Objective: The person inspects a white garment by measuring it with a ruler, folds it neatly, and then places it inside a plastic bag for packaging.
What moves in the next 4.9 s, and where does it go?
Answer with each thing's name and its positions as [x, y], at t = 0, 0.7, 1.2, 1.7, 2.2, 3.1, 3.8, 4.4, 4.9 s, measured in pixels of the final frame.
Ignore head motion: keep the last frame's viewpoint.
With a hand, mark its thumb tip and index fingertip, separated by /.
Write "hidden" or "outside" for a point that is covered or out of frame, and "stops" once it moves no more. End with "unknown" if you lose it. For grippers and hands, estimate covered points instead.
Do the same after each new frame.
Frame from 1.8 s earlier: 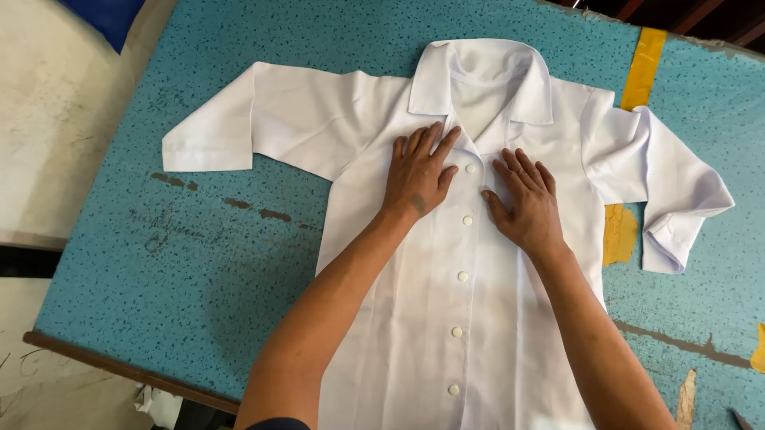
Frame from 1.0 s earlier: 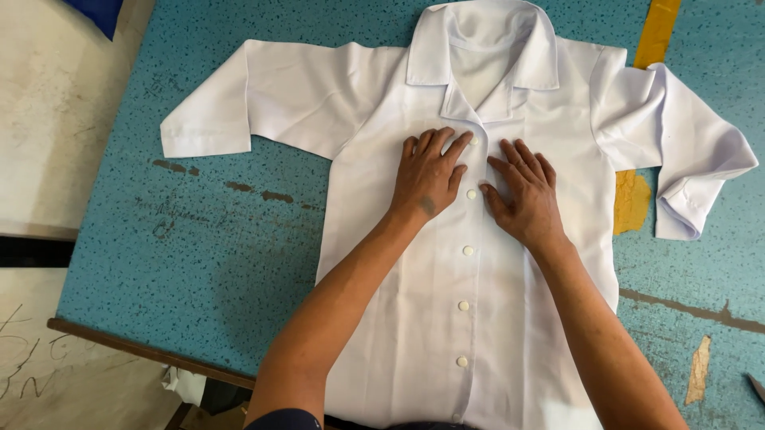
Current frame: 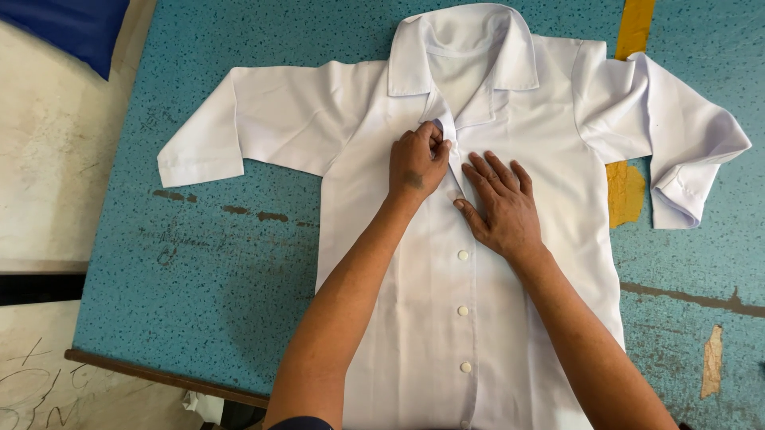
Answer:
left hand: [447, 143]/[441, 145] [444, 143]/[440, 144] [459, 185]/[453, 155] [452, 220]/[444, 176] [452, 195]/[441, 155] [451, 146]/[444, 110] [430, 112]/[430, 90] [430, 105]/[435, 79] [430, 100]/[435, 66]
right hand: [455, 201]/[464, 167] [454, 203]/[462, 168] [469, 191]/[468, 167] [468, 226]/[468, 192] [466, 226]/[466, 191] [470, 146]/[472, 112] [451, 159]/[449, 121] [453, 171]/[452, 131] [454, 172]/[456, 135]

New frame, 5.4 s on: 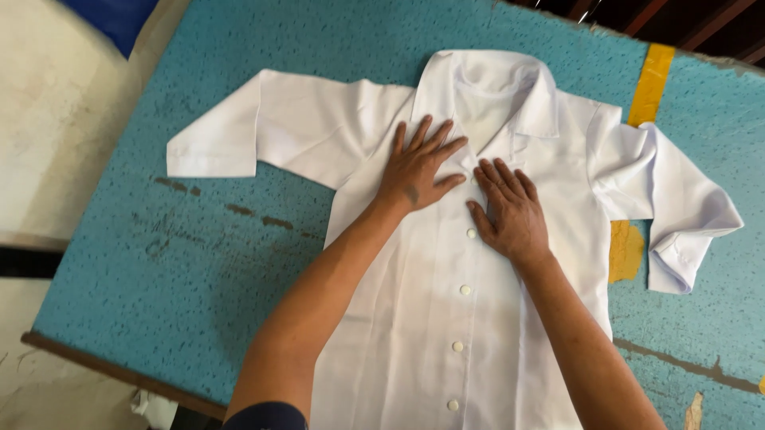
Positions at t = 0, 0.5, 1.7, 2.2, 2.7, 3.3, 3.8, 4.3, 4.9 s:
white button-up shirt: [466, 276] [466, 276] [466, 276] [466, 276] [462, 334] [459, 330] [465, 297] [457, 265] [456, 273]
left hand: [461, 179]/[467, 138] [463, 224]/[466, 174] [465, 235]/[467, 224] outside outside outside [459, 379]/[446, 371] [486, 180]/[466, 178] [463, 177]/[460, 185]
right hand: [469, 202]/[476, 168] [474, 199]/[475, 168] [509, 276]/[510, 254] [512, 278]/[511, 256] [507, 369]/[503, 351] outside outside [499, 337]/[501, 319] [479, 179]/[480, 170]

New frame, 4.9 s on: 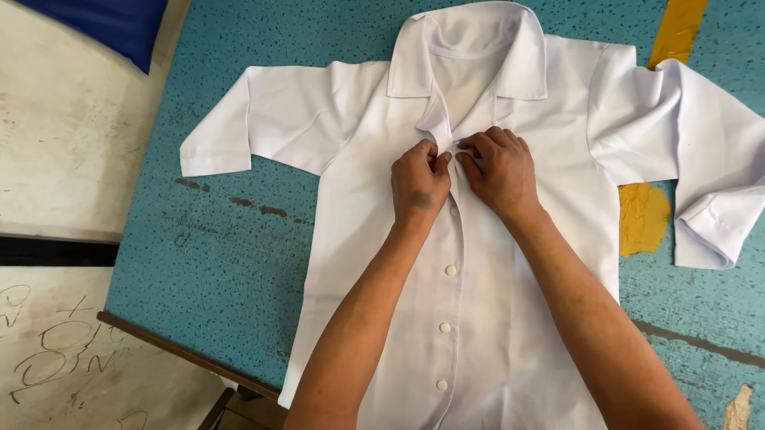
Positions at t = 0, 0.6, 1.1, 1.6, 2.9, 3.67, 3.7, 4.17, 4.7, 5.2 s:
left hand: [443, 156]/[441, 165] [448, 160]/[448, 166] [423, 158]/[419, 161] [424, 158]/[415, 131] [465, 137]/[458, 99] [362, 142]/[377, 128] [360, 144]/[376, 130] [442, 181]/[449, 155] [451, 194]/[456, 161] [440, 207]/[446, 172]
right hand: [466, 156]/[465, 147] [464, 158]/[468, 158] [487, 133]/[488, 109] [460, 100]/[441, 73] [481, 124]/[483, 95] [485, 130]/[484, 109] [485, 130]/[483, 110] [471, 181]/[463, 157] [609, 398]/[613, 370] outside

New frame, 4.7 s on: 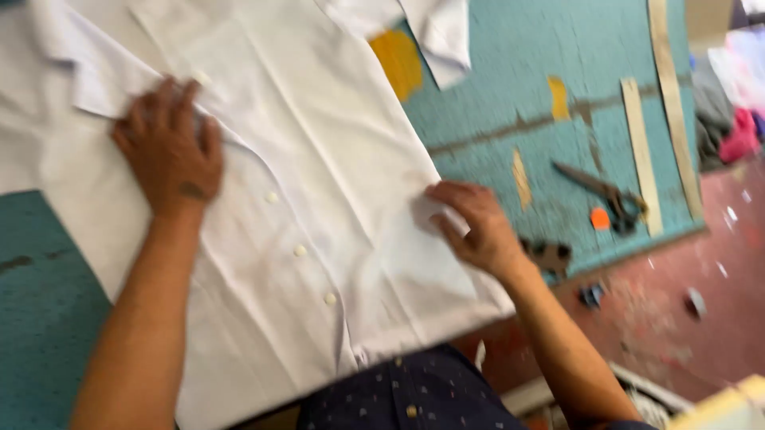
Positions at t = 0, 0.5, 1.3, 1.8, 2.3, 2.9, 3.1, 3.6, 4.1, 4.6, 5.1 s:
short metal ruler: [641, 155] [631, 144] [194, 225] [17, 126] [26, 124] [31, 124] [32, 123] [33, 123] outside [87, 172] [73, 179]
left hand: [214, 122]/[193, 82] [210, 141]/[184, 97] [239, 189]/[239, 174] [101, 94]/[119, 84] [106, 96]/[123, 84] [100, 95]/[123, 80] [105, 94]/[124, 80] [107, 94]/[125, 80] [117, 154]/[114, 169] [182, 144]/[188, 121] [172, 150]/[178, 132]
right hand: [438, 217]/[429, 194] [630, 178]/[643, 184] [295, 243]/[298, 234] [346, 215]/[352, 208] [341, 213]/[349, 207] [344, 214]/[349, 211] [345, 215]/[350, 209] [344, 214]/[349, 210] stops

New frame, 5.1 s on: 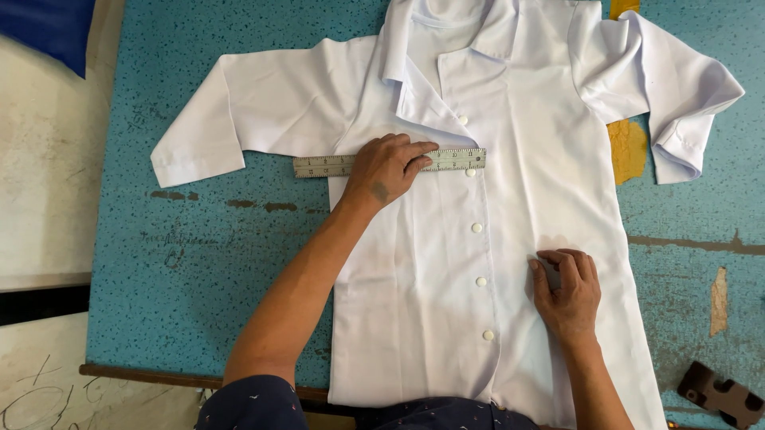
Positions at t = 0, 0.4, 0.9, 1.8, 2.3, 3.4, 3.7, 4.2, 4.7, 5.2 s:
short metal ruler: [390, 162] [390, 162] [388, 163] [385, 164] [480, 239] [739, 241] [749, 231] [755, 223] [751, 233] [756, 221]
left hand: [429, 160]/[434, 148] [427, 159]/[434, 147] [426, 160]/[433, 149] [423, 160]/[429, 147] [477, 208]/[470, 204] [408, 88]/[397, 54] [437, 62]/[439, 31] [423, 64]/[435, 58] [440, 57]/[452, 48] [473, 112]/[478, 83]
right hand: [535, 258]/[544, 257] [535, 258]/[544, 257] [535, 258]/[543, 256] [534, 258]/[544, 256] [495, 289]/[501, 252] [710, 260]/[731, 271] [710, 260]/[758, 255] stops

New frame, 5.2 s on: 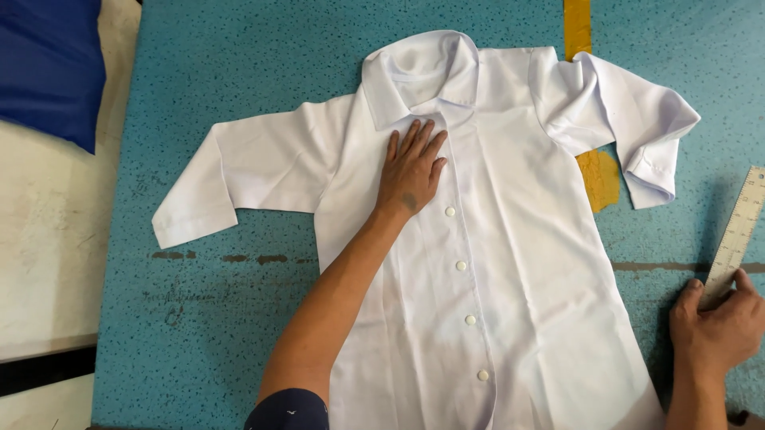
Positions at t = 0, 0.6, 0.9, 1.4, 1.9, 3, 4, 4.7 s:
white button-up shirt: [459, 252] [459, 252] [459, 252] [459, 252] [459, 252] [464, 287] [467, 294] [467, 273]
short metal ruler: [734, 242] [732, 241] [729, 242] [714, 271] [700, 288] stops
left hand: [442, 159]/[444, 133] [426, 175]/[417, 139] [351, 240]/[340, 209] [303, 400]/[292, 376] outside/[310, 428] outside outside outside
right hand: [698, 285]/[743, 273] [697, 283]/[742, 272] [699, 281]/[742, 272] [700, 274]/[730, 280] [632, 385]/[642, 364] outside outside outside

